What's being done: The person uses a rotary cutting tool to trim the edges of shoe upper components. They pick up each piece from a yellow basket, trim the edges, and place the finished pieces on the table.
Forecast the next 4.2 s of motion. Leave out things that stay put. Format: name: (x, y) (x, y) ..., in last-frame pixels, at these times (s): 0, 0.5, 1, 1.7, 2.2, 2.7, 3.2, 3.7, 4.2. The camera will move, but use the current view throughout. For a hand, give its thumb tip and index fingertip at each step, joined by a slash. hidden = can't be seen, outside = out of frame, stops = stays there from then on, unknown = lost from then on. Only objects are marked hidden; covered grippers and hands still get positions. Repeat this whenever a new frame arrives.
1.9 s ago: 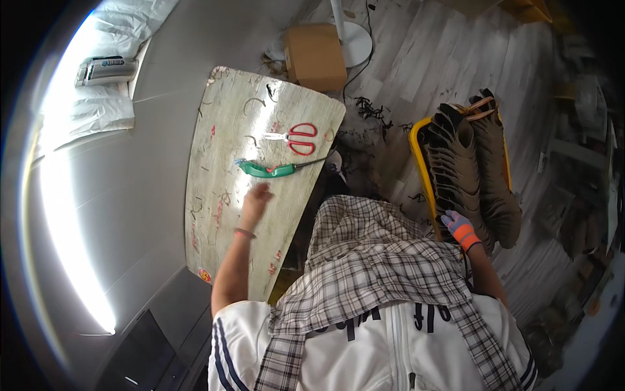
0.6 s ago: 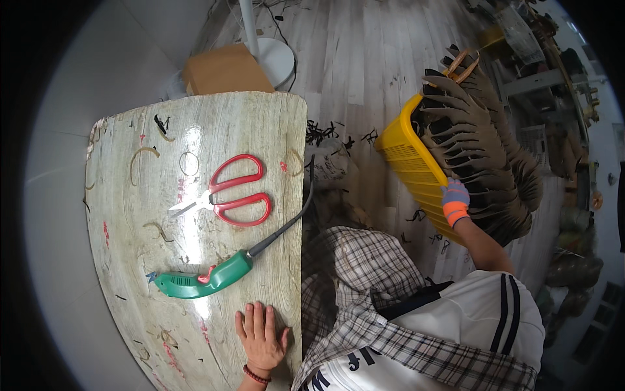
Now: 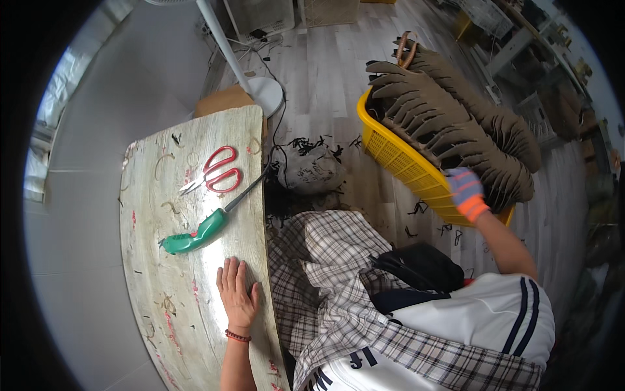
yellow plastic basket: (425, 166) (420, 173) (424, 169) (403, 136) (403, 139) (388, 138) (362, 150) (377, 143) (384, 142)
right hand: (455, 181)/(454, 175) (494, 234)/(498, 231) (486, 243)/(489, 239) (408, 200)/(403, 205) (409, 216)/(413, 204) (366, 183)/(367, 174) (291, 82)/(296, 78) (466, 144)/(455, 151) (450, 148)/(444, 149)

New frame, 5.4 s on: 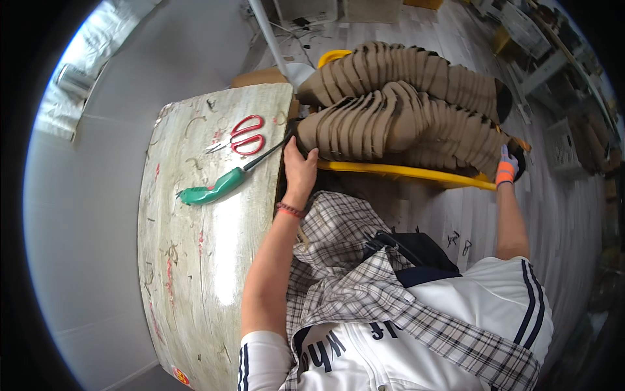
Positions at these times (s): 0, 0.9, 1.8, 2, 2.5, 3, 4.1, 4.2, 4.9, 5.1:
long nested stack of brown shoe uppers: (405, 125) (410, 122) (419, 119) (423, 119) (382, 132) (144, 237) (150, 257) stops
left hand: (313, 151)/(291, 139) (330, 178)/(318, 179) (339, 165)/(343, 158) (335, 164)/(341, 157) (297, 239)/(305, 206) (202, 365)/(186, 339) (356, 345)/(349, 349) (353, 343)/(347, 348) (365, 339)/(369, 337) (364, 339)/(367, 336)
right hand: (501, 146)/(505, 151) (496, 148)/(493, 141) (494, 151)/(488, 142) (507, 156)/(499, 148) (531, 164)/(523, 153) (251, 71)/(240, 76) (263, 229)/(247, 225) (263, 229)/(248, 225) (280, 256)/(252, 251) (277, 257)/(251, 251)

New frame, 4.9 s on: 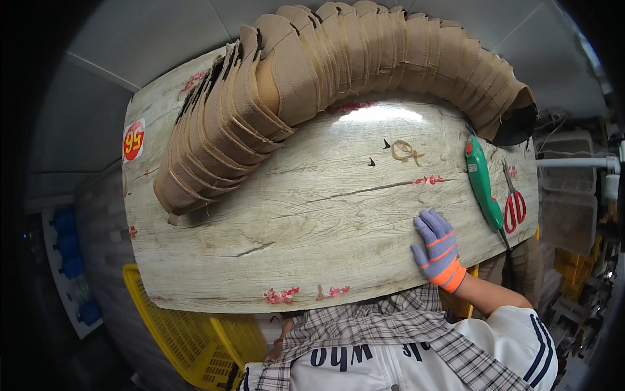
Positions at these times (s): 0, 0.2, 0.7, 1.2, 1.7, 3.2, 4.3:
long nested stack of brown shoe uppers: (337, 57) (337, 57) (337, 57) (337, 57) (391, 68) hidden hidden
green electric cutter: (481, 183) (481, 183) (481, 183) (481, 183) (481, 183) (455, 288) (436, 326)
small bunch of brown shoe uppers: hidden hidden hidden hidden hidden (290, 265) (343, 284)
left hand: (294, 310)/(297, 311) (294, 309)/(296, 309) (269, 310)/(269, 306) (167, 191)/(160, 181) (202, 194)/(196, 219) (225, 298)/(237, 283) (269, 305)/(290, 293)
right hand: (417, 247)/(419, 220) (415, 244)/(418, 219) (416, 224)/(421, 207) (419, 215)/(427, 197) (420, 221)/(427, 202) (449, 313)/(474, 295) (432, 339)/(457, 334)

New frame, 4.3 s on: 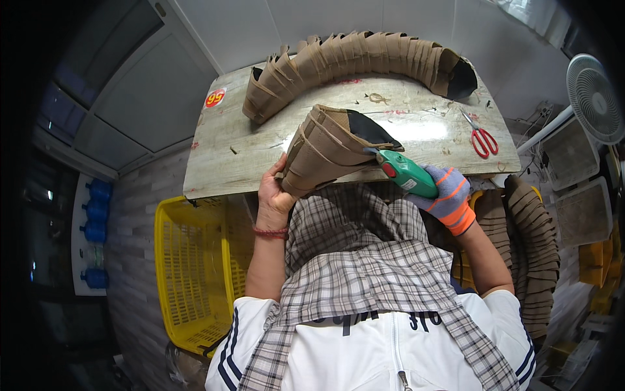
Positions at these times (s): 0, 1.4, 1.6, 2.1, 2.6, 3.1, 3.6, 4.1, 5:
green electric cutter: (406, 174) (390, 131) (392, 125) (394, 115) (363, 132) (393, 110) (407, 138) (394, 137) (410, 162)
small bunch of brown shoe uppers: (332, 147) (316, 111) (320, 108) (272, 128) (280, 126) (308, 140) (215, 120) (218, 120) (226, 118)
small bunch of brown shoe uppers: hidden hidden hidden hidden hidden hidden hidden (236, 112) (318, 135)
left hand: (280, 156)/(296, 147) (332, 175)/(333, 169) (330, 174)/(333, 168) (284, 186)/(281, 180) (292, 188)/(292, 175) (306, 204)/(302, 189) (209, 144)/(202, 145) (196, 128)/(207, 115) (270, 142)/(283, 132)
right hand: (409, 194)/(424, 170) (387, 153)/(398, 148) (390, 141)/(397, 147) (395, 122)/(401, 135) (366, 135)/(373, 151) (398, 109)/(394, 127) (409, 147)/(417, 156) (392, 161)/(407, 136) (409, 182)/(424, 155)

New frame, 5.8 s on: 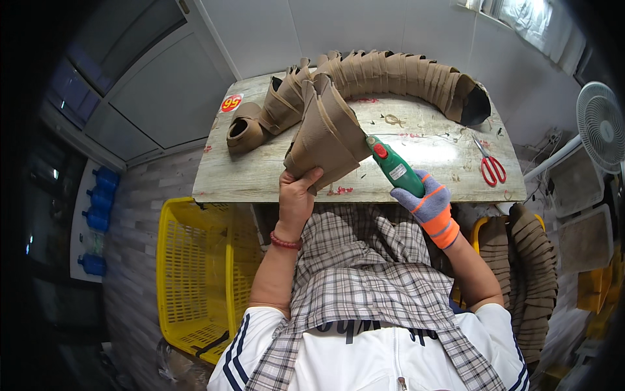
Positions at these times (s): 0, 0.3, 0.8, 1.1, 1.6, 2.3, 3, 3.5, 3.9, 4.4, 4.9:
green electric cutter: (395, 168) (397, 157) (402, 140) (416, 135) (425, 161) (418, 165) (424, 187) (410, 188) (396, 172) (401, 157) (406, 140)
small bunch of brown shoe uppers: (327, 135) (331, 126) (335, 125) (308, 130) (234, 110) (239, 114) stops
brown shoe upper: hidden hidden hidden hidden hidden (307, 127) (343, 147) (347, 144) (329, 129) (334, 116) (334, 130)
left hand: (316, 171)/(313, 152) (333, 177)/(331, 170) (329, 190)/(337, 180) (299, 191)/(301, 184) (231, 127)/(224, 121) (265, 127)/(276, 117) (298, 144)/(310, 137) (307, 141)/(322, 132) (316, 153)/(314, 134) (348, 164)/(346, 165) (328, 183)/(332, 176)
right hand: (392, 194)/(407, 173) (392, 184)/(407, 168) (403, 155)/(407, 167) (419, 144)/(422, 158) (424, 173)/(429, 181) (415, 190)/(431, 168) (423, 207)/(438, 182) (409, 212)/(425, 184) (394, 198)/(408, 178) (396, 179)/(406, 173) (409, 152)/(411, 165)

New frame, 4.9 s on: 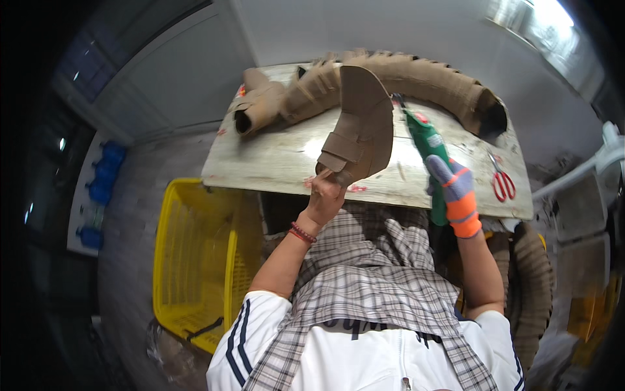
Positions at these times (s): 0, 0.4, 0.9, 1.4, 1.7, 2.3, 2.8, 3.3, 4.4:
green electric cutter: (430, 147) (448, 171) (455, 176) (458, 175) (459, 175) (457, 180) (431, 178) (409, 187) (428, 204)
brown shoe upper: (359, 127) (240, 112) (256, 75) (275, 70) (286, 64) (277, 65) stops
brown shoe upper: hidden hidden hidden hidden hidden (301, 101) (310, 106) (280, 143) (368, 151)
left hand: (344, 179)/(350, 173) (244, 142)/(233, 145) (241, 85)/(245, 83) (259, 74)/(265, 64) (278, 71)/(282, 66) (274, 98)/(276, 106) (313, 126)/(307, 125) (233, 152)/(245, 141) (327, 142)/(343, 134)
right hand: (432, 158)/(430, 172) (451, 181)/(451, 194) (457, 185)/(458, 197) (460, 185)/(461, 195) (461, 183)/(463, 196) (457, 190)/(459, 201) (431, 194)/(434, 196) (409, 212)/(426, 188) (423, 227)/(445, 203)

